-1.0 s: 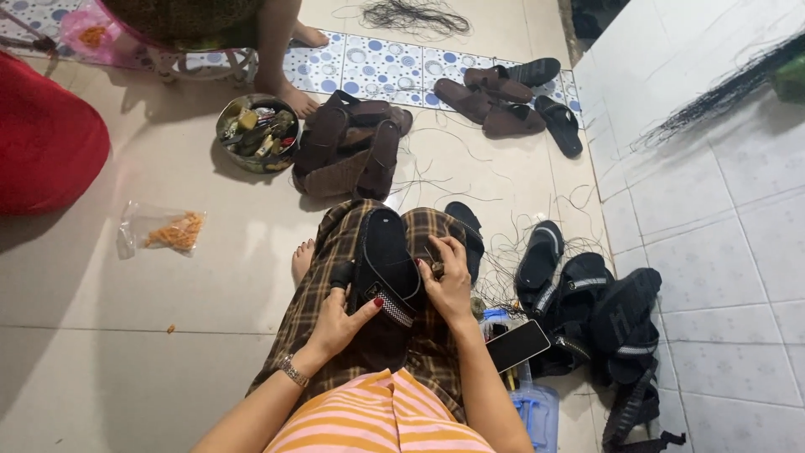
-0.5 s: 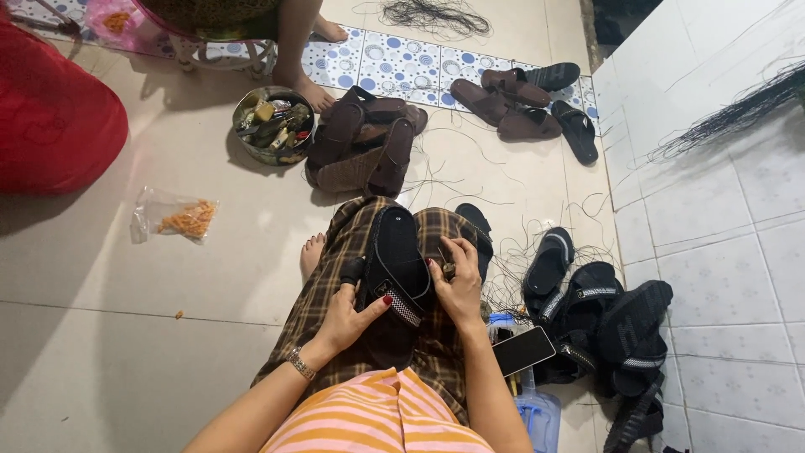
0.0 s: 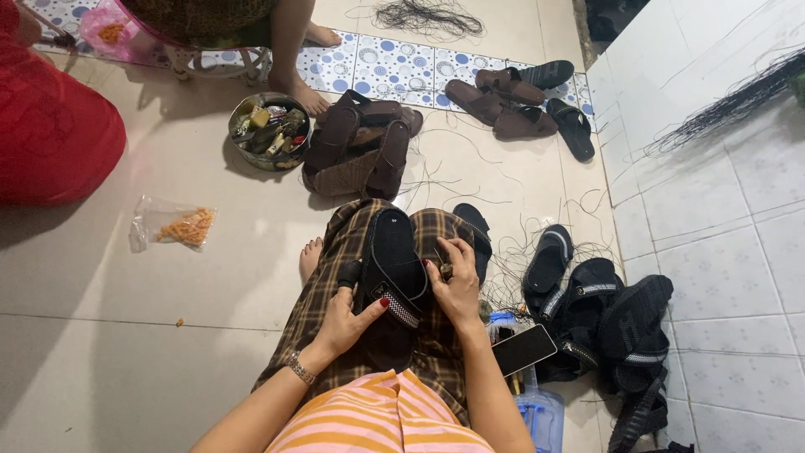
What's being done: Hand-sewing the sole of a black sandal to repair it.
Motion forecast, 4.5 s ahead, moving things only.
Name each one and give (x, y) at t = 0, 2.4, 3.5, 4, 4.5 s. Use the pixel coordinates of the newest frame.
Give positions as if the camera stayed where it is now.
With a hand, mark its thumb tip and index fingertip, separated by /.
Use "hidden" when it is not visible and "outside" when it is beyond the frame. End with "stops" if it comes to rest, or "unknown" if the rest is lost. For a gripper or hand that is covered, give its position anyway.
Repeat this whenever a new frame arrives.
black sandal with checkered strap: (392, 282) (385, 282) (404, 265) (417, 284) (436, 241)
wooden-handled sewing awl: (445, 269) hidden (507, 281) (513, 227) (528, 307)
left hand: (383, 304)/(361, 301) (376, 300)/(348, 306) (372, 275)/(371, 235) (381, 282)/(400, 239) (419, 273)/(416, 232)

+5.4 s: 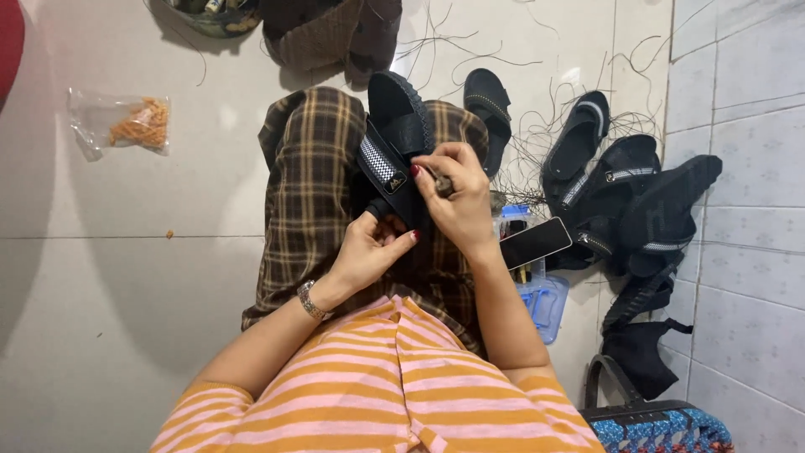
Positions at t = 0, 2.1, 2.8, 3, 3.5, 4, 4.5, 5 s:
black sandal with checkered strap: (398, 154) (399, 203) (405, 196) (404, 196) (412, 188) (425, 185) stops
wooden-handled sewing awl: (441, 184) (439, 222) (456, 259) (457, 255) (466, 255) (464, 252) (460, 254) (454, 254)
right hand: (418, 167)/(419, 159) (418, 226)/(429, 174) (460, 274)/(431, 246) (460, 273)/(431, 245) (470, 276)/(440, 244) (470, 262)/(446, 248) (454, 259)/(447, 254) (446, 257)/(441, 255)

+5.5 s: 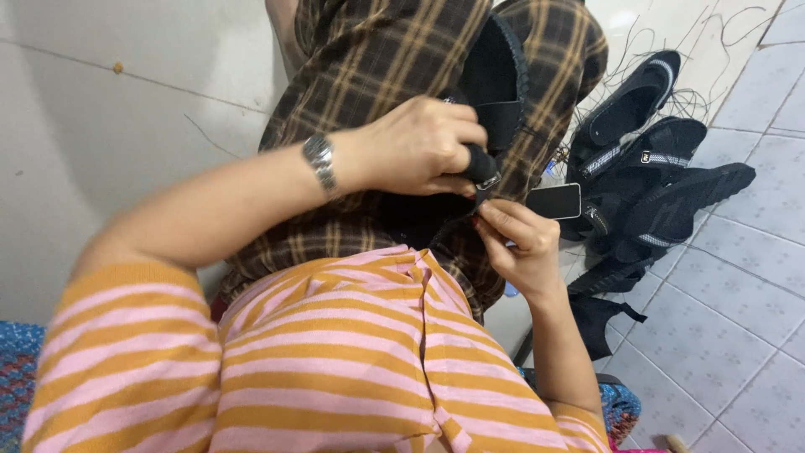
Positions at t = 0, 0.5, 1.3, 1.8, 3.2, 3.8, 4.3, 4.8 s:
black sandal with checkered strap: (484, 128) (472, 142) (505, 152) (483, 119) (476, 140) (488, 120) (489, 118) (467, 135)
wooden-handled sewing awl: (493, 220) (482, 212) (544, 234) (478, 222) (509, 222) (496, 222) (492, 220) (483, 218)
left hand: (474, 185)/(449, 162) (429, 217)/(424, 139) (447, 255)/(432, 196) (462, 243)/(500, 155) (465, 184)/(441, 174) (492, 172)/(463, 173) (482, 177)/(461, 169) (452, 188)/(436, 172)
right hand: (479, 213)/(475, 204) (483, 221)/(484, 201) (535, 216)/(530, 213) (483, 245)/(479, 220) (504, 237)/(478, 201) (491, 224)/(481, 204) (481, 217)/(473, 202) (471, 220)/(466, 203)

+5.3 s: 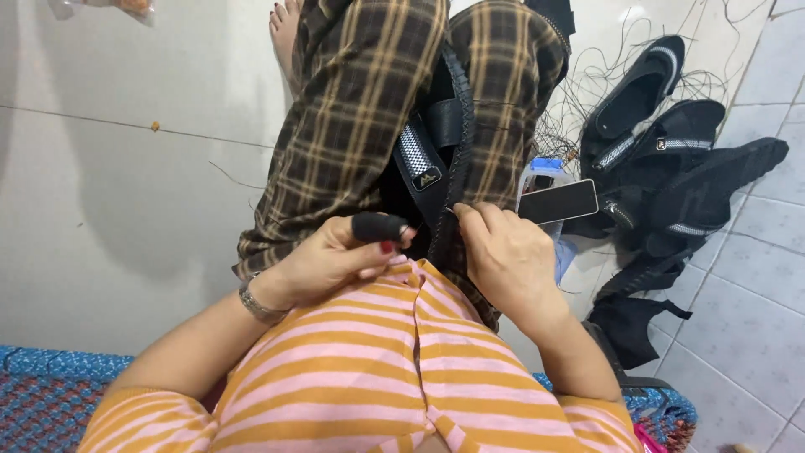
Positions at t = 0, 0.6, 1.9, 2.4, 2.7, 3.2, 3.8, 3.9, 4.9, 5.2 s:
wooden-handled sewing awl: (460, 214) (529, 262) hidden (513, 247) (527, 203) (495, 196) (488, 225) (491, 221) (474, 215) (462, 216)
black sewing thread: (418, 234) (480, 243) (498, 232) (457, 238) (471, 202) (437, 204) hidden hidden hidden (394, 229)
left hand: (395, 247)/(409, 234) (390, 215)/(393, 199) (377, 227)/(374, 214) (361, 249)/(402, 220) (384, 232)/(351, 217) (353, 259)/(312, 271) (383, 199)/(387, 150) (403, 198)/(414, 158) (443, 193)/(440, 182) (364, 239)/(371, 221)
right hand: (467, 223)/(466, 213) (536, 279)/(508, 236) unknown

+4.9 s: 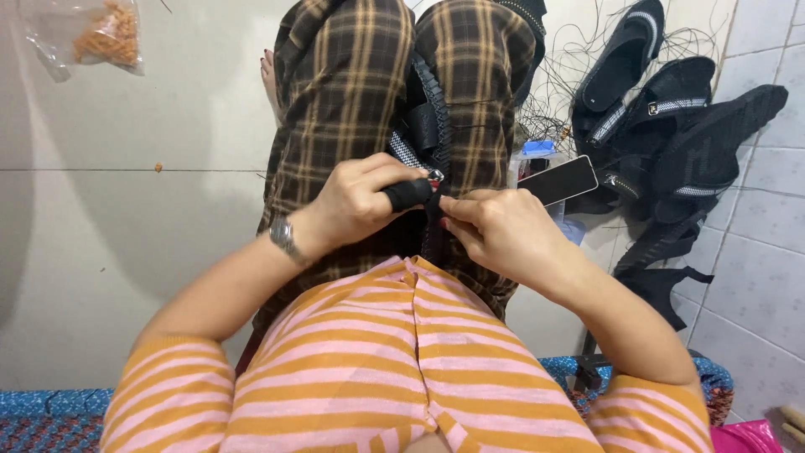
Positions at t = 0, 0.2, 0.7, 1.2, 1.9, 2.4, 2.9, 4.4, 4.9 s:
wooden-handled sewing awl: (458, 211) (447, 214) (440, 212) (482, 232) (536, 202) outside (500, 206) (512, 140) (486, 211)
black sewing thread: hidden (384, 237) (402, 221) (377, 219) (361, 209) (498, 217) (410, 211) (488, 108) (488, 108)
left hand: (423, 196)/(419, 185) (357, 249)/(361, 232) (398, 218)/(395, 204) (358, 217)/(355, 194) (330, 217)/(330, 199) (307, 212)/(298, 194) (374, 233)/(379, 240) (351, 156)/(306, 103) (382, 201)/(410, 165)
right hand: (449, 221)/(439, 207) (455, 227)/(447, 213) (446, 213)/(449, 214) (457, 236)/(455, 215) (524, 175)/(519, 155) outside (464, 207)/(459, 216) (509, 148)/(509, 147) (499, 232)/(473, 194)

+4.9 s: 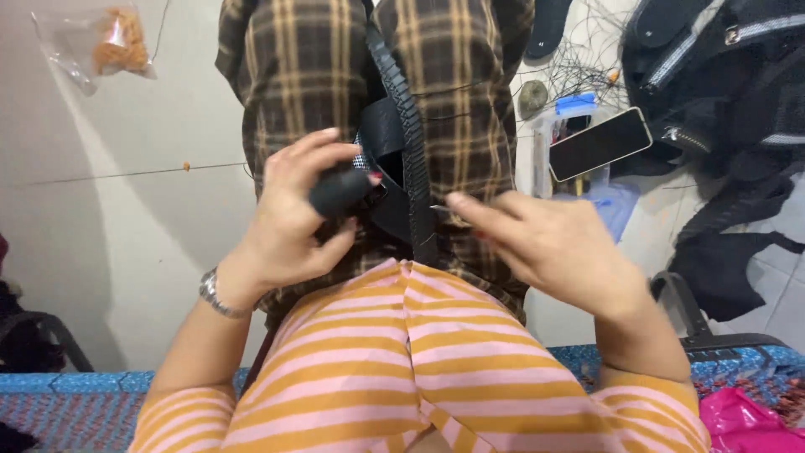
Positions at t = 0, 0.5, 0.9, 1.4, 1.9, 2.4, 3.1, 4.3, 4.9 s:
black sandal with checkered strap: (395, 154) (395, 151) (409, 137) (416, 120) (412, 128) (392, 154) stops
wooden-handled sewing awl: (472, 216) (465, 214) (483, 211) (477, 205) (452, 212) (432, 211) (429, 220) (476, 254) hidden
black sewing thread: (455, 88) (455, 88) hidden hidden hidden (356, 262) (376, 236) (356, 236) (280, 197)
left hand: (348, 217)/(370, 178) (366, 206)/(367, 175) (403, 172)/(371, 195) (431, 186)/(399, 176) (423, 189)/(390, 179) (349, 266)/(348, 248) (364, 241)/(373, 241) (357, 230)/(354, 209) (193, 200)/(184, 178)
right hand: (489, 238)/(454, 199) (473, 232)/(429, 207) (485, 235)/(450, 193) (473, 211)/(450, 193) (444, 209)/(423, 196) (439, 218)/(431, 208) (435, 231)/(430, 220) (440, 277)/(448, 278) (724, 132)/(721, 121)

